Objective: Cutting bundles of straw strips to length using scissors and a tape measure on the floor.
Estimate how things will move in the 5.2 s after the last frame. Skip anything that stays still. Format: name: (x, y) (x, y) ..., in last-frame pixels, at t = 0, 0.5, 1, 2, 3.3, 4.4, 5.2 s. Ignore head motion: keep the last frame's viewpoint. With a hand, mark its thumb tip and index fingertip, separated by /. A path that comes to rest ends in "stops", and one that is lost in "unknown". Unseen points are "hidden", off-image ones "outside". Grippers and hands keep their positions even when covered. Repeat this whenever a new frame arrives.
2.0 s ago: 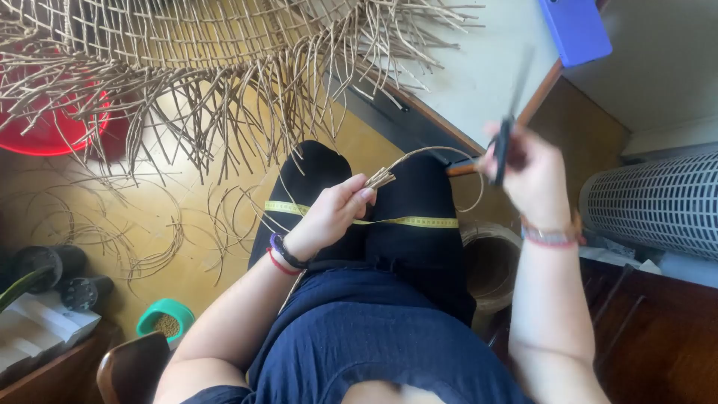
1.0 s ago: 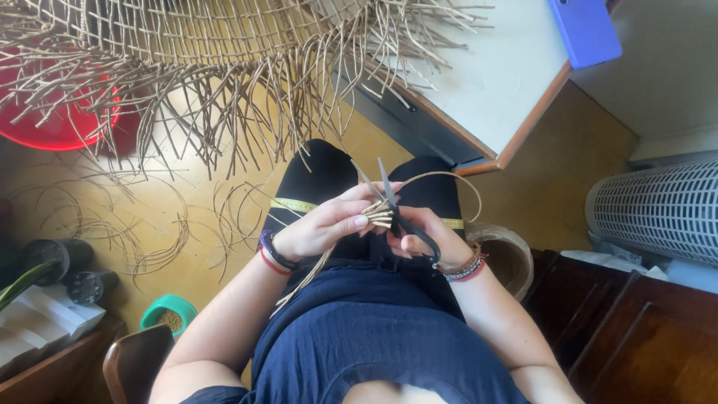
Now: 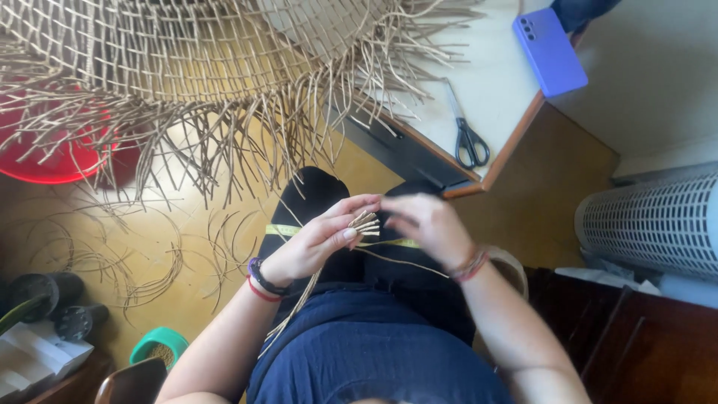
black-handled scissors: (463, 128) (463, 128) (463, 128) (463, 128) (431, 238) (463, 157) (462, 127)
bundle of cut straw strips: (355, 227) (343, 193) (345, 193) (290, 260) (363, 214) (365, 230) (324, 181)
long straw cord: (409, 264) (370, 243) (366, 242) (454, 246) (459, 195) (435, 210) (380, 208)
left hand: (355, 231)/(366, 243) (347, 194)/(360, 196) (346, 193)/(362, 199) (382, 262)/(368, 202) (362, 217)/(362, 233) (365, 237)/(386, 232) (323, 182)/(340, 172)
right hand: (391, 217)/(379, 205) (359, 226)/(356, 235) (359, 225)/(357, 215) (367, 257)/(379, 267) (431, 280)/(419, 255) (451, 194)/(474, 163) (385, 225)/(379, 235)

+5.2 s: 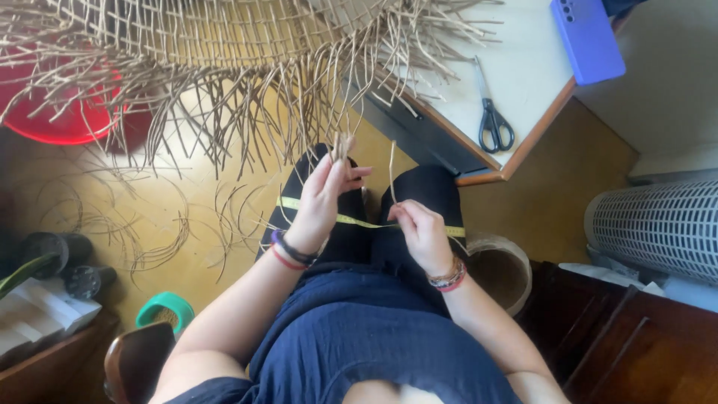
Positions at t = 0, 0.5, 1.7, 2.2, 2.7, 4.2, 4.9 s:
black-handled scissors: (488, 109) (488, 109) (488, 109) (490, 108) (521, 113) (425, 174) (488, 99)
bundle of cut straw strips: (339, 159) (364, 174) (359, 264) (397, 195) (379, 188) (366, 186) (369, 180)
long straw cord: (393, 191) (375, 207) (386, 260) (455, 174) (470, 168) (445, 157) (439, 149)
left hand: (338, 160)/(355, 151) (366, 173)/(382, 172) (367, 236)/(368, 189) (404, 204)/(395, 212) (383, 189)/(382, 207) (368, 184)/(371, 204) (372, 183)/(374, 203)
right hand: (397, 208)/(389, 218) (374, 210)/(370, 223) (370, 261)/(384, 270) (490, 133)/(501, 116) (507, 142)/(525, 116) (423, 209)/(421, 183) (451, 167)/(450, 166)

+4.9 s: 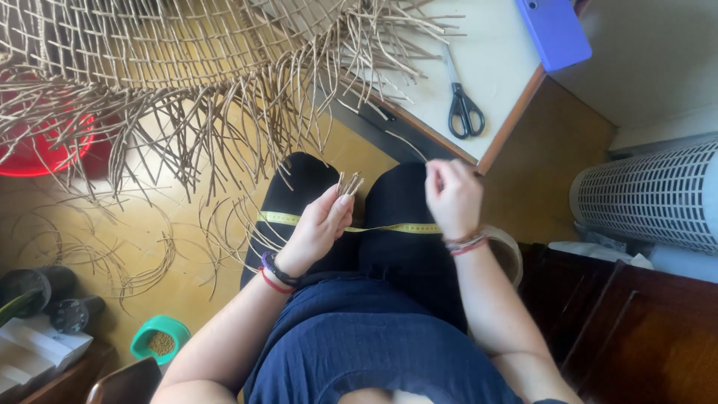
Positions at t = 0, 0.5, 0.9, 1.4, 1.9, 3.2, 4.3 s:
black-handled scissors: (459, 94) (459, 94) (459, 94) (459, 94) (459, 94) (472, 107) (381, 227)
bundle of cut straw strips: (346, 191) (339, 183) (348, 184) (342, 192) (281, 206) (357, 188) (355, 226)
long straw cord: (415, 150) (397, 174) (359, 222) (347, 231) (351, 252) (415, 164) (432, 215)
left hand: (349, 194)/(353, 214) (341, 187)/(354, 200) (346, 193)/(362, 193) (291, 141)/(317, 149) (96, 170)/(117, 162) (356, 196)/(357, 208) (347, 242)/(353, 263)
right hand: (429, 167)/(429, 166) (403, 195)/(392, 210) (357, 222)/(354, 230) (348, 221)/(340, 241) (362, 246)/(369, 266) (465, 142)/(476, 114) (379, 251)/(368, 244)

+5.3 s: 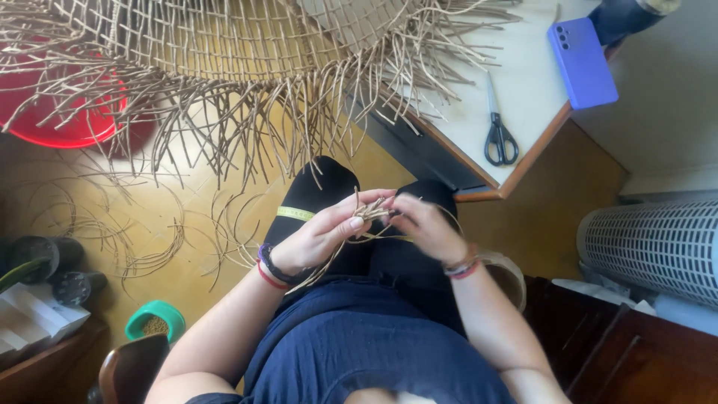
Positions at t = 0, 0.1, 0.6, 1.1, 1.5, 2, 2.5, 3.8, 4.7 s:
yellow tape measure: (298, 213) (298, 213) (298, 213) (298, 213) (298, 213) (298, 213) (314, 215) (357, 274) (343, 239)
bundle of cut straw strips: (365, 213) (355, 212) (327, 228) (248, 193) (238, 206) (225, 226) stops
long straw cord: (443, 210) (404, 206) (347, 204) (271, 195) (285, 195) (302, 196) (317, 197) (364, 273) (347, 232)
left hand: (364, 220)/(372, 240) (351, 214)/(353, 233) (294, 254)/(286, 253) (139, 238)/(151, 228) (174, 239)/(176, 233) (139, 241)/(147, 240) (300, 217)/(304, 214) (358, 279)/(350, 255) (250, 191)/(251, 192)
right hand: (386, 215)/(383, 209) (391, 213)/(384, 218) (309, 229)/(305, 234) (285, 209)/(276, 200) (249, 231)/(241, 228) (240, 218)/(233, 238) (328, 203)/(325, 217) (378, 273)/(370, 284) (438, 269)/(430, 266)

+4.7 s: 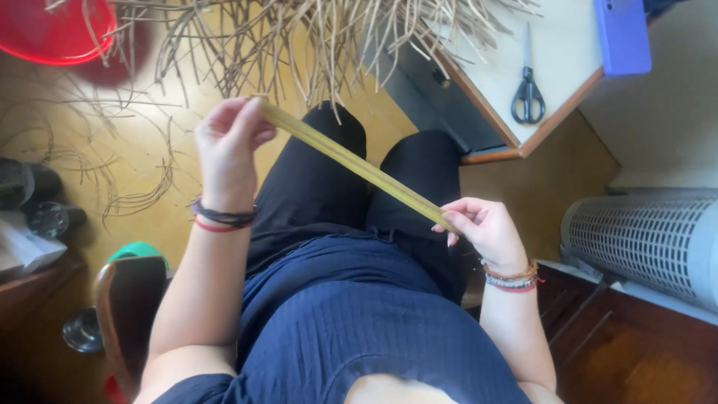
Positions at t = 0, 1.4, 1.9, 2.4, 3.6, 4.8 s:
black-handled scissors: (527, 79) (527, 79) (527, 79) (527, 79) (415, 194) (514, 70)
yellow tape measure: (357, 165) (340, 170) (372, 209) (378, 206) (390, 208) (390, 208)
long straw cord: (359, 163) (340, 166) (372, 206) (372, 198) (462, 149) (471, 171)
left hand: (259, 101)/(259, 104) (172, 96)/(170, 109) (341, 180)/(346, 147) (359, 207)/(354, 212) (395, 170)/(398, 194) (407, 209)/(394, 235)
right hand: (446, 214)/(438, 210) (467, 218)/(453, 216) (409, 218)/(400, 214) (389, 192)/(382, 181) (394, 244)/(396, 208) (508, 98)/(520, 86)

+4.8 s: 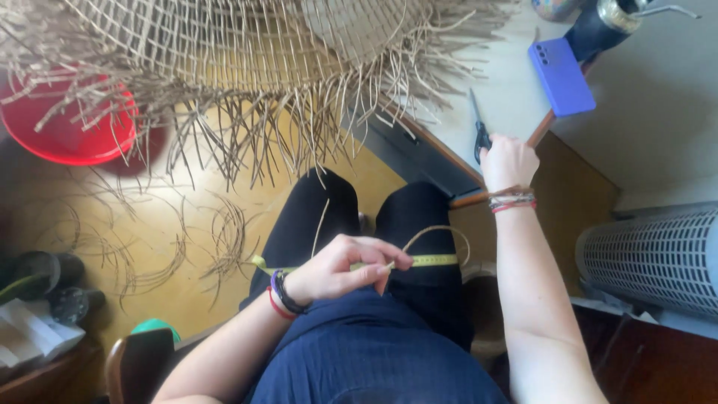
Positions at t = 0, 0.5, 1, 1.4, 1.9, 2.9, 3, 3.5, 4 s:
black-handled scissors: (480, 129) (479, 136) (479, 136) (479, 136) (479, 136) (478, 131) (478, 132) (501, 171) (419, 246)
long straw cord: (440, 228) (426, 216) (392, 240) (395, 238) (380, 229) (433, 202) (433, 199) (419, 181) (436, 228)
short cut straw strip: (321, 224) (381, 208) (380, 209) (382, 213) (314, 202) (385, 222) (383, 220) (369, 207) (377, 239)
left hand: (388, 268)/(381, 293) (384, 213)/(395, 222) (391, 221)/(398, 208) (396, 222)/(397, 211) (220, 155)/(232, 149) (388, 230)/(388, 246) (382, 226)/(384, 244) (370, 209)/(373, 233) (378, 241)/(376, 266)
right hand: (481, 152)/(490, 140) (433, 223)/(416, 232) (395, 237)/(384, 233) (397, 236)/(383, 235) (433, 251)/(422, 254) (474, 156)/(488, 138) (476, 154)/(486, 143) (473, 203)/(473, 181) (414, 301)/(397, 254)

